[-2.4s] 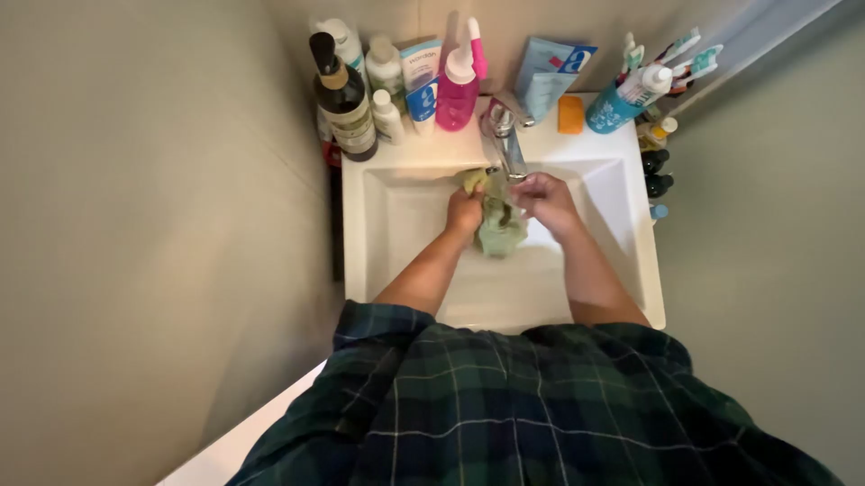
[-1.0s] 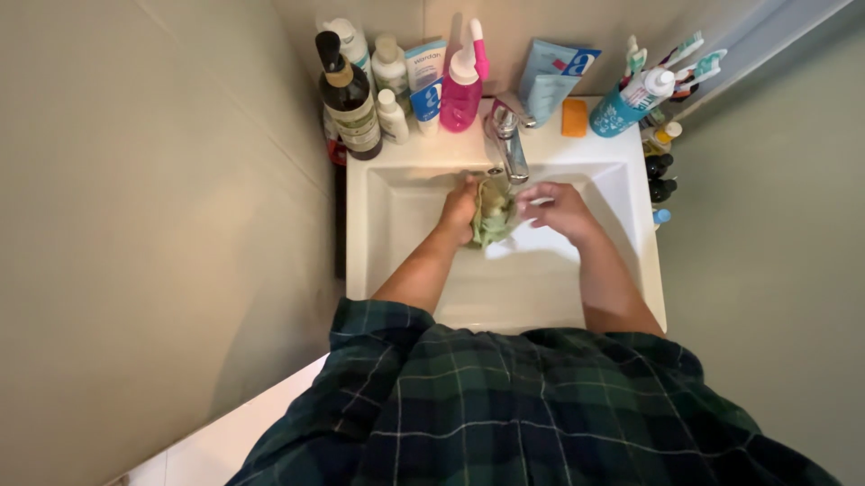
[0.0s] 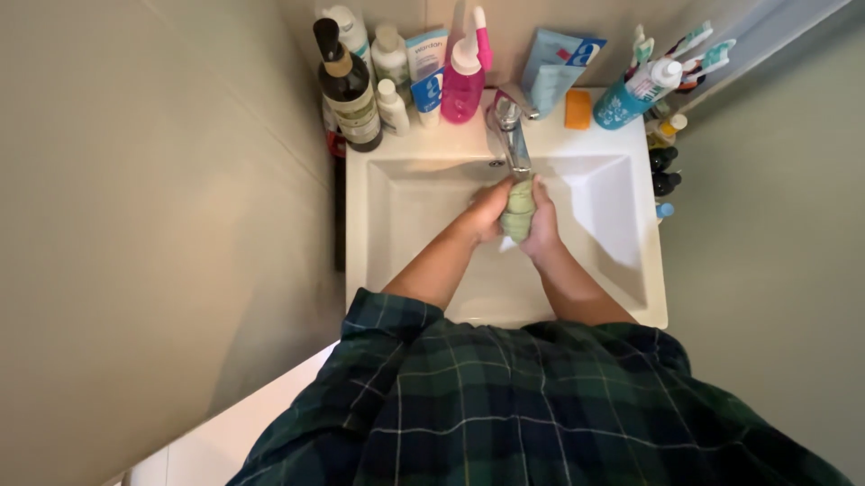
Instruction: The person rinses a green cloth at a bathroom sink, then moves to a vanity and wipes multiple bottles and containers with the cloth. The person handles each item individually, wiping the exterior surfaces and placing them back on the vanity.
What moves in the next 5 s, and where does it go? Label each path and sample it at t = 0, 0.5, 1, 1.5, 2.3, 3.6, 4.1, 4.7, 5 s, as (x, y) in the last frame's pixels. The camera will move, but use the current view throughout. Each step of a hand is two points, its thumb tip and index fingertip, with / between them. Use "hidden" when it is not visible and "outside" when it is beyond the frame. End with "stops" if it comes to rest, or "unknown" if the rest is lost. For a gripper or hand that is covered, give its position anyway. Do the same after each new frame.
green cloth: (518, 211) (487, 207) hidden hidden (498, 257) (542, 276) (540, 269) (533, 272) (554, 273)
chrome drain stopper: hidden (508, 195) (508, 195) (508, 195) (508, 195) (444, 259) (441, 258) (446, 258) (454, 256)
left hand: (527, 168)/(518, 190) (468, 195)/(468, 207) (475, 235)/(468, 252) (481, 265)/(468, 268) (486, 256)/(480, 283) (460, 265)/(438, 250) (458, 266)/(436, 252) (465, 265)/(439, 248) (468, 266)/(447, 242)
right hand: (526, 179)/(527, 181) (469, 196)/(487, 170) (475, 223)/(469, 219) (468, 232)/(462, 232) (498, 235)/(502, 214) (505, 265)/(507, 265) (506, 265)/(503, 256) (493, 267)/(489, 259) (514, 270)/(507, 269)

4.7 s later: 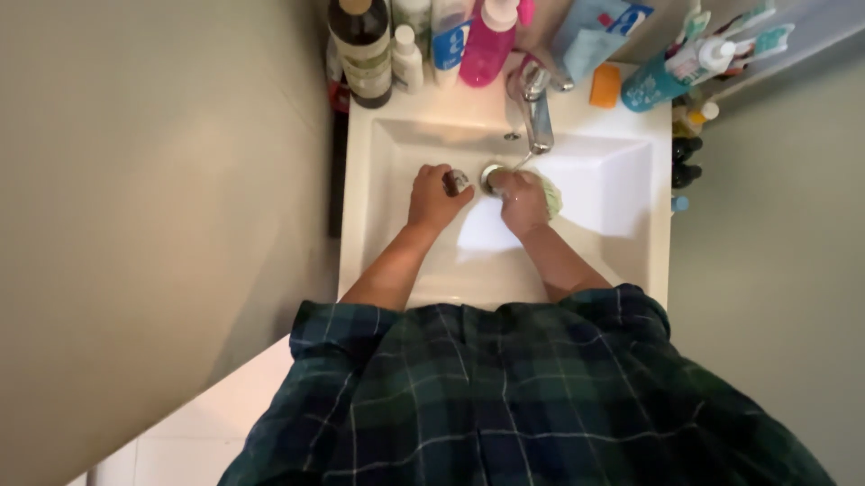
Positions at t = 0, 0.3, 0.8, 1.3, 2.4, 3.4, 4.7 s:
green cloth: (547, 197) (569, 198) (502, 204) (474, 172) (414, 218) (381, 185) (397, 186)
chrome drain stopper: (456, 181) (463, 180) (472, 182) hidden (468, 194) stops
left hand: (476, 189)/(448, 171) (478, 190)/(457, 164) (480, 198)/(472, 163) (436, 138)/(428, 135) (441, 250)/(430, 216) (379, 168)/(381, 154) (401, 171)/(396, 152)
right hand: (505, 192)/(501, 183) (527, 195)/(520, 194) (501, 174)/(493, 166) (491, 164)/(496, 162) (478, 148)/(471, 158) (550, 148)/(549, 150) (488, 147)/(491, 149)

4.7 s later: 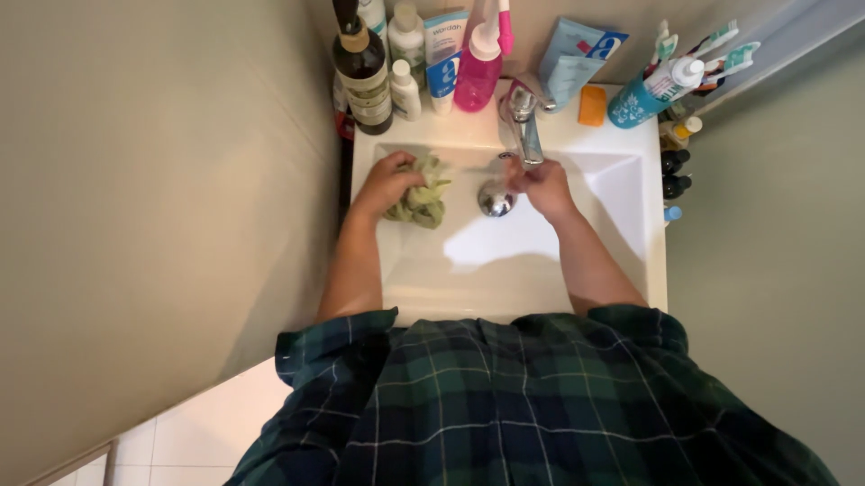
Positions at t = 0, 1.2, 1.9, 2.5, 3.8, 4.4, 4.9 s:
green cloth: (422, 194) (480, 175) (495, 183) (500, 186) (498, 189) (506, 199) hidden
chrome faucet lever: (537, 92) (537, 92) (537, 92) (537, 92) (498, 119) (510, 131) (510, 131)
left hand: (428, 179)/(422, 163) (460, 151)/(461, 163) (490, 182)/(483, 178) (483, 173)/(486, 182) (481, 163)/(494, 176) (493, 191)/(469, 186) (531, 216)/(511, 218)
right hand: (506, 168)/(508, 170) (488, 176)/(501, 154) (494, 165)/(498, 151) (506, 154)/(496, 160) (527, 164)/(527, 137) (506, 175)/(503, 170) (530, 193)/(511, 191)

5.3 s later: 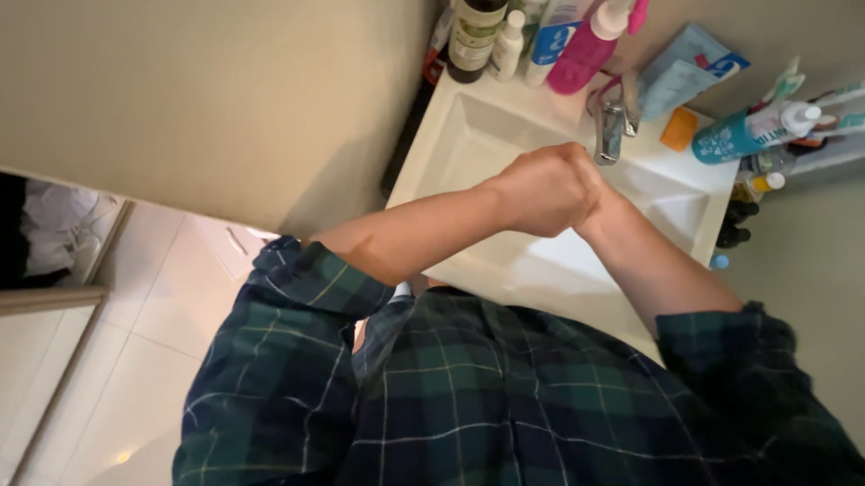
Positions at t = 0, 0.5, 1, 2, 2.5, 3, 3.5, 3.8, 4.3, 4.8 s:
green cloth: hidden hidden (502, 204) (225, 266) (149, 217) outside outside (15, 82) (82, 78) (97, 19)
white drawer front with handles: (232, 246) (232, 246) (232, 246) (232, 246) (232, 246) (232, 246) (232, 246) (232, 246) (92, 41) outside
left hand: (581, 199)/(565, 193) (512, 168)/(519, 173) (509, 217)/(482, 208) (227, 270)/(199, 264) (112, 220)/(121, 219) outside outside (27, 71)/(24, 82) (74, 63)/(84, 81) (92, 25)/(84, 22)
right hand: (584, 173)/(562, 171) (553, 163)/(534, 171) (503, 172)/(490, 186) (239, 284)/(226, 231) (57, 178)/(40, 148) outside outside (69, 87)/(81, 81) (115, 77)/(148, 38) (124, 17)/outside

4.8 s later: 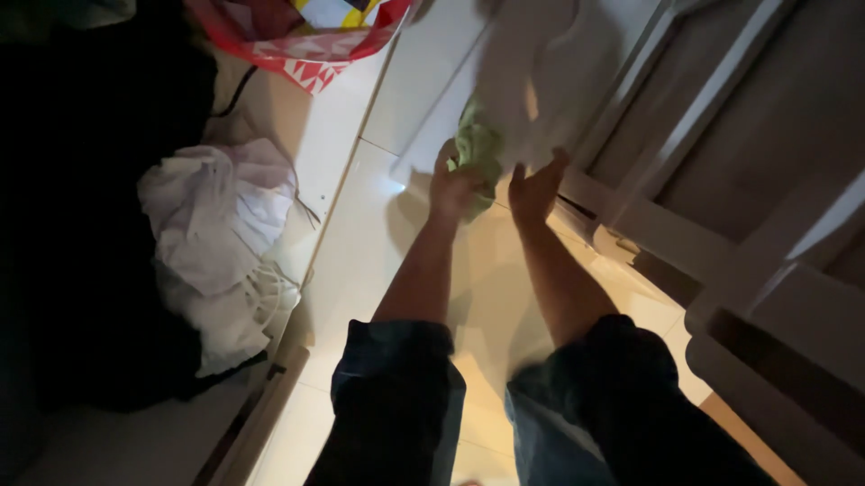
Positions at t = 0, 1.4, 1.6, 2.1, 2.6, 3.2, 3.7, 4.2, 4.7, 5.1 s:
green cloth: (476, 155) outside outside outside outside hidden outside outside outside outside
white drawer front with handles: (497, 94) hidden hidden hidden hidden hidden (864, 150) stops
left hand: (474, 172)/(448, 146) (641, 475)/(528, 348) outside outside outside outside outside outside outside outside
right hand: (519, 166)/(557, 147) outside unknown

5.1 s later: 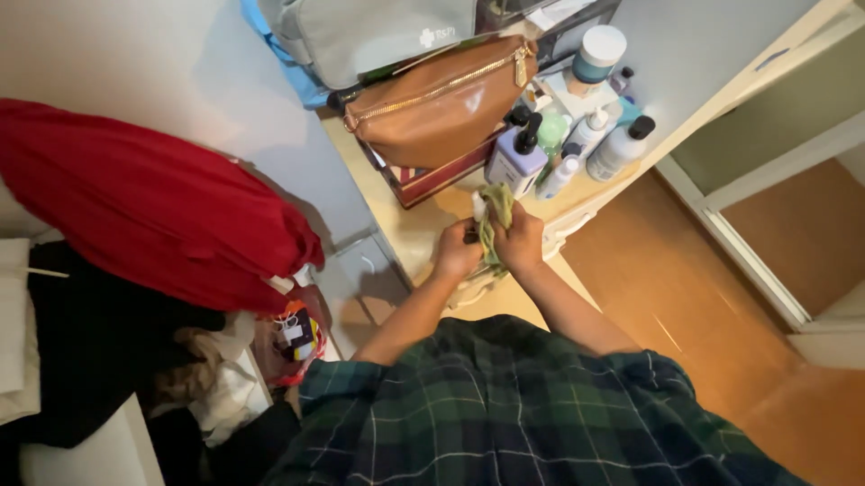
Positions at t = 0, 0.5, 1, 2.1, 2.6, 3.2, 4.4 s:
green cloth: (495, 227) (507, 195) (460, 190) (430, 221) (467, 214) (462, 218) (516, 226)
small white and blue dropper bottle: (478, 216) (422, 207) (360, 234) (360, 234) (360, 234) (369, 227) (365, 223)
purple bottle with black pump: (515, 162) (515, 162) (438, 177) (438, 214) (424, 216) (416, 209) (395, 198)
slim white and blue spray bottle: (558, 177) (558, 177) (558, 177) (558, 177) (558, 177) (558, 177) (510, 189)
left hand: (490, 239)/(488, 227) (443, 213)/(420, 192) (389, 233)/(343, 227) (447, 235)/(434, 221) (447, 229)/(416, 192) (398, 235)/(354, 206) (497, 206)/(500, 179)
right hand: (490, 215)/(501, 206) (484, 190)/(523, 159) (448, 206)/(472, 159) (416, 232)/(422, 208) (439, 235)/(459, 170) (431, 215)/(436, 165) (511, 198)/(527, 187)

